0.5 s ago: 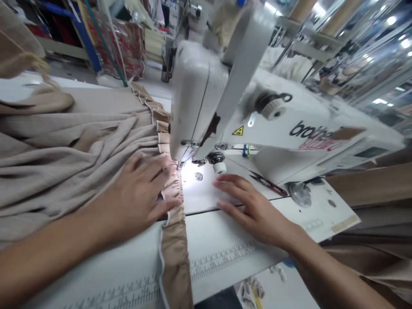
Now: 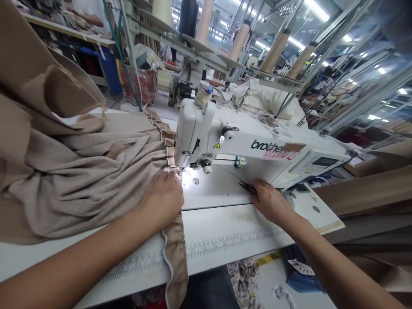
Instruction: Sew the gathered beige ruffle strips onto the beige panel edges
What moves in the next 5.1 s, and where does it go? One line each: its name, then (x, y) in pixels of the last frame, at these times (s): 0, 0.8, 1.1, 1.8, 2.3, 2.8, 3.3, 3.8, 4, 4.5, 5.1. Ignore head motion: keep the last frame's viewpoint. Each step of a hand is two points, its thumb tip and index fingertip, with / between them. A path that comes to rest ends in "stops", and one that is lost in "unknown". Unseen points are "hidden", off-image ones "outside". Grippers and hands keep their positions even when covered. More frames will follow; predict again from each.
beige fabric panel (first): (100, 172) outside outside outside outside (24, 242) (24, 225) hidden outside outside outside
gathered beige ruffle strip (first): (173, 193) (43, 245) outside (109, 260) (111, 260) (71, 254) (121, 203) (9, 270) (82, 260) (135, 265) (133, 269)
red and black thread snips: (250, 188) outside outside hidden hidden hidden (137, 199) hidden hidden hidden hidden
right hand: (256, 195)/(247, 185) outside outside outside outside outside (139, 194)/(129, 190) unknown

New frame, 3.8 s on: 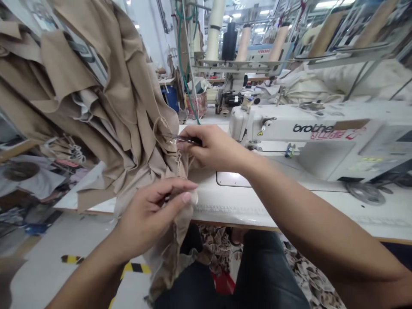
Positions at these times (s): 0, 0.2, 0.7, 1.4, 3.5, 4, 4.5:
beige fabric panel (first): (158, 172) (163, 173) (176, 183) (176, 185) (166, 119) stops
gathered beige ruffle strip (first): (182, 176) (198, 181) (216, 190) (216, 193) (178, 139) (178, 139) hidden
red and black thread snips: (189, 141) (212, 153) hidden hidden hidden (320, 179) (320, 179)
beige fabric panel (second): hidden hidden hidden hidden (153, 171) (133, 191) (117, 210)
left hand: (190, 194)/(195, 184) (182, 194)/(185, 183) (211, 219)/(213, 199) (216, 233)/(219, 206) (136, 188)/(129, 183) (113, 178)/(109, 200) (62, 22)/(117, 54)
right hand: (181, 147)/(180, 148) (204, 161)/(200, 171) (215, 208)/(221, 230) (210, 214)/(219, 233) (241, 198)/(241, 198) (239, 205)/(238, 202) outside

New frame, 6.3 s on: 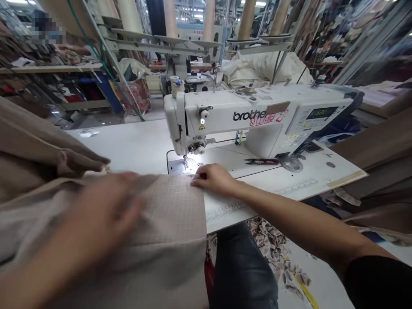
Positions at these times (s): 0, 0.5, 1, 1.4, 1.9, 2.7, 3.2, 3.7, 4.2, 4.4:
beige fabric panel (second): (148, 227) (146, 216) (136, 219) (125, 229) stops
gathered beige ruffle strip (second): outside outside outside (153, 295) outside (166, 300) (176, 270) (181, 229) (184, 198) (193, 208)
right hand: (190, 181)/(200, 181) (195, 168)/(199, 162) outside/(192, 308) (166, 299)/(170, 291) (206, 295)/outside outside (175, 289)/(183, 300) unknown

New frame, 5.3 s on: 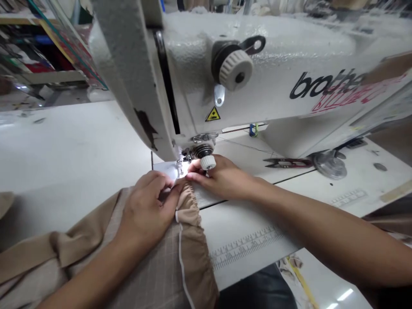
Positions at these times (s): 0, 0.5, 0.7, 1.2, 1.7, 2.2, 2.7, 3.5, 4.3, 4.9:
beige fabric panel (second): (122, 253) (124, 251) (123, 251) (117, 243) (118, 240) (111, 244) (115, 242) (114, 238) (117, 237) (114, 236)
left hand: (182, 183)/(174, 192) (179, 183)/(170, 188) (178, 183)/(170, 185) (193, 220)/(192, 191) (191, 208)/(188, 183) (189, 211)/(186, 185) (190, 208)/(186, 185) (191, 200)/(185, 178) (193, 204)/(188, 182) (192, 200)/(185, 179)
right hand: (187, 174)/(187, 177) (186, 175)/(189, 180) (187, 175)/(189, 180) (183, 177)/(191, 171) (187, 169)/(191, 164) (189, 181)/(184, 172) (186, 190)/(177, 178) (192, 177)/(190, 169) (189, 185)/(182, 174) (193, 176)/(190, 169)

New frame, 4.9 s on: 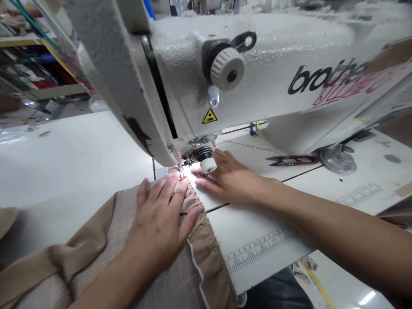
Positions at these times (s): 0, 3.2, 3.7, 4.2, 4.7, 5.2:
beige fabric panel (second): (119, 245) (98, 308) (98, 308) (98, 308) (104, 292) (106, 278)
gathered beige ruffle strip (second): (205, 240) (200, 285) (203, 286) (193, 246) (195, 255) (199, 258)
right hand: (196, 179)/(192, 172) outside/(205, 263) (233, 271)/(207, 249) (219, 281)/(201, 252) (216, 275)/(202, 253) (217, 274)/(202, 255)

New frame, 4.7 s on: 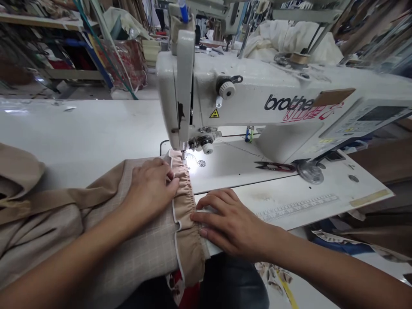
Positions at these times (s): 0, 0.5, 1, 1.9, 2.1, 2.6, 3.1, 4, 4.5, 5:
beige fabric panel (second): (113, 232) (117, 219) (121, 209) (123, 205) (122, 203) (122, 197) (115, 205) (121, 198) (123, 193) (127, 186)
gathered beige ruffle strip (second): (185, 219) (187, 220) (188, 216) (187, 214) (188, 212) (184, 208) (187, 201) (192, 204) (187, 202) (186, 199)
left hand: (175, 175)/(169, 181) (183, 194)/(185, 174) (188, 189)/(184, 170) (187, 183)/(183, 162) (185, 186)/(183, 169) (183, 176)/(181, 161) (187, 204)/(191, 210) (196, 197)/(191, 184) (187, 186)/(183, 163) (189, 181)/(183, 162)
right hand: (199, 232)/(190, 218) (200, 230)/(191, 219) (199, 221)/(191, 211) (195, 204)/(187, 194) (194, 206)/(187, 195) (190, 192)/(183, 182) (203, 174)/(189, 166) (200, 192)/(187, 188) (192, 186)/(185, 179) (189, 177)/(183, 170)

